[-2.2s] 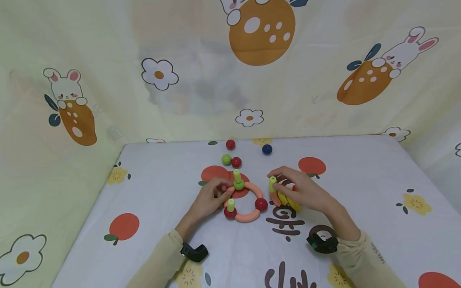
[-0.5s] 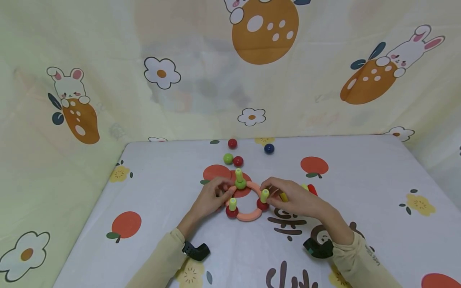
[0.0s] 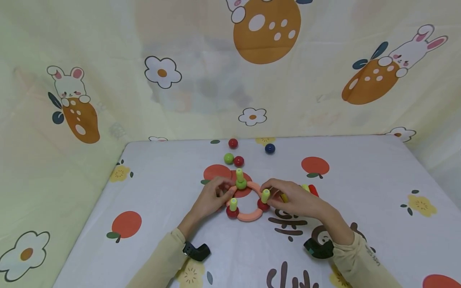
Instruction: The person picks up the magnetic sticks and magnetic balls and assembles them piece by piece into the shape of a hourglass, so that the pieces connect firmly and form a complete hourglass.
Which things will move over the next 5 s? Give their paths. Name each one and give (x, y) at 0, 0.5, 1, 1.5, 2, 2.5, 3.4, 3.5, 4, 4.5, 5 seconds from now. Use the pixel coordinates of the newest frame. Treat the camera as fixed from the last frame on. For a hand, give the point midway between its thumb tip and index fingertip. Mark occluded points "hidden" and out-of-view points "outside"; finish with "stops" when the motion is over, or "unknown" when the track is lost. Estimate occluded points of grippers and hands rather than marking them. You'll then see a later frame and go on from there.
blue magnetic ball: (270, 149) (270, 149) (270, 149) (270, 149) (270, 149) (272, 152) (273, 155) (273, 156) (272, 156) (270, 161) (270, 166)
right hand: (271, 196) (282, 181) (283, 159) (282, 152) (277, 149) (275, 154) (275, 156) (275, 156) (274, 156) (274, 160) (274, 166)

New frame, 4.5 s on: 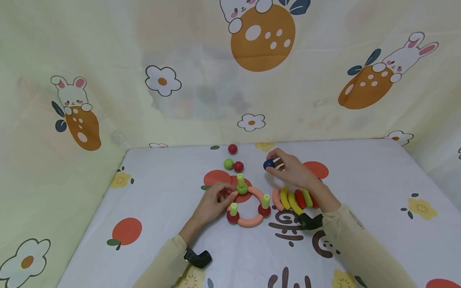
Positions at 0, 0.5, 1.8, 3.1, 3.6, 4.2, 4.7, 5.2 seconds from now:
blue magnetic ball: (269, 165) (269, 170) (268, 189) (262, 190) (260, 189) (256, 188) (252, 188) (250, 188)
right hand: (273, 164) (273, 170) (272, 191) (268, 191) (266, 191) (262, 190) (259, 190) (257, 190)

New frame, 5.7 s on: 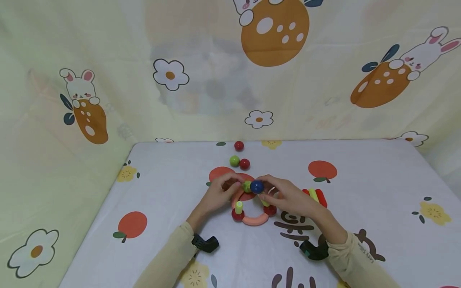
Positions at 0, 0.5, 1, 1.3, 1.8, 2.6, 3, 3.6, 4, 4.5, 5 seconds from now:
light green magnetic stick: (264, 200) (264, 200) (262, 197) (262, 197) (262, 195) (263, 192) (261, 195) (262, 195) (262, 194) (262, 190) hidden
blue magnetic ball: (257, 186) (256, 187) (257, 187) (257, 187) (257, 185) (256, 183) (253, 188) (253, 188) (252, 188) (252, 190) (255, 197)
left hand: (249, 181) (244, 194) (247, 204) (248, 203) (253, 200) (256, 197) (256, 198) (249, 182) (250, 185) (245, 194) (245, 206)

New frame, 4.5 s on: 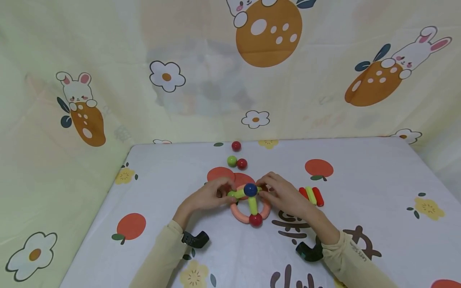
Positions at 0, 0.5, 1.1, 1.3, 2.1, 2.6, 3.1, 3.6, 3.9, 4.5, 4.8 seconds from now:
red magnetic stick: (318, 196) (318, 196) (318, 196) (318, 196) (319, 197) (319, 197) (320, 193) (309, 182) (296, 179) (278, 179) (273, 180)
left hand: (243, 194) (243, 205) (241, 203) (242, 200) (244, 196) stops
right hand: (264, 190) (263, 193) (293, 180) (304, 180) (319, 192) (320, 193) (321, 189) (311, 179) (299, 177) (283, 176) (279, 176)

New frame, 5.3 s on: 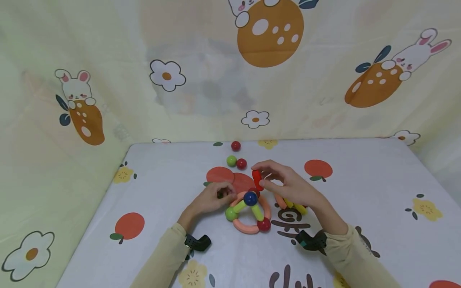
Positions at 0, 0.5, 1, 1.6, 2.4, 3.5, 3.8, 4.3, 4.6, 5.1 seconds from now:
blue magnetic ball: (251, 198) (251, 198) (251, 198) (251, 198) (251, 198) (245, 198) (240, 198) (244, 195) stops
red magnetic stick: (258, 180) (248, 182) (244, 186) (241, 187) (253, 182) (246, 182) (237, 182) stops
light green magnetic stick: (311, 195) (311, 195) (311, 195) (311, 195) (311, 195) (311, 195) (311, 197) (312, 196) (310, 188) (292, 182)
right hand: (263, 176) (254, 177) (249, 182) (249, 183) (259, 179) (308, 188) (310, 191) (312, 190) (310, 183) (296, 179)

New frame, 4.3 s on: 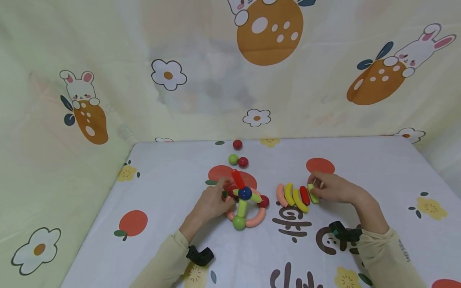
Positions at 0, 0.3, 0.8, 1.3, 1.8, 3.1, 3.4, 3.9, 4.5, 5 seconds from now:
pink magnetic ring assembly with balls and sticks: (246, 207) (248, 208) (249, 208) (249, 208) (251, 208) (254, 206) stops
blue magnetic ball: (245, 194) (248, 193) (248, 193) (249, 194) (251, 193) (254, 191) stops
light green magnetic stick: (313, 194) (310, 186) (291, 180) (274, 178) (263, 178) stops
left hand: (240, 190) (243, 192) (244, 194) (244, 194) (245, 195) (250, 193) (248, 185) (253, 187) (264, 185) (263, 186)
right hand: (313, 188) (311, 182) (297, 178) (281, 175) (270, 174) (264, 178) (264, 177) (275, 172) (272, 169) (255, 164)

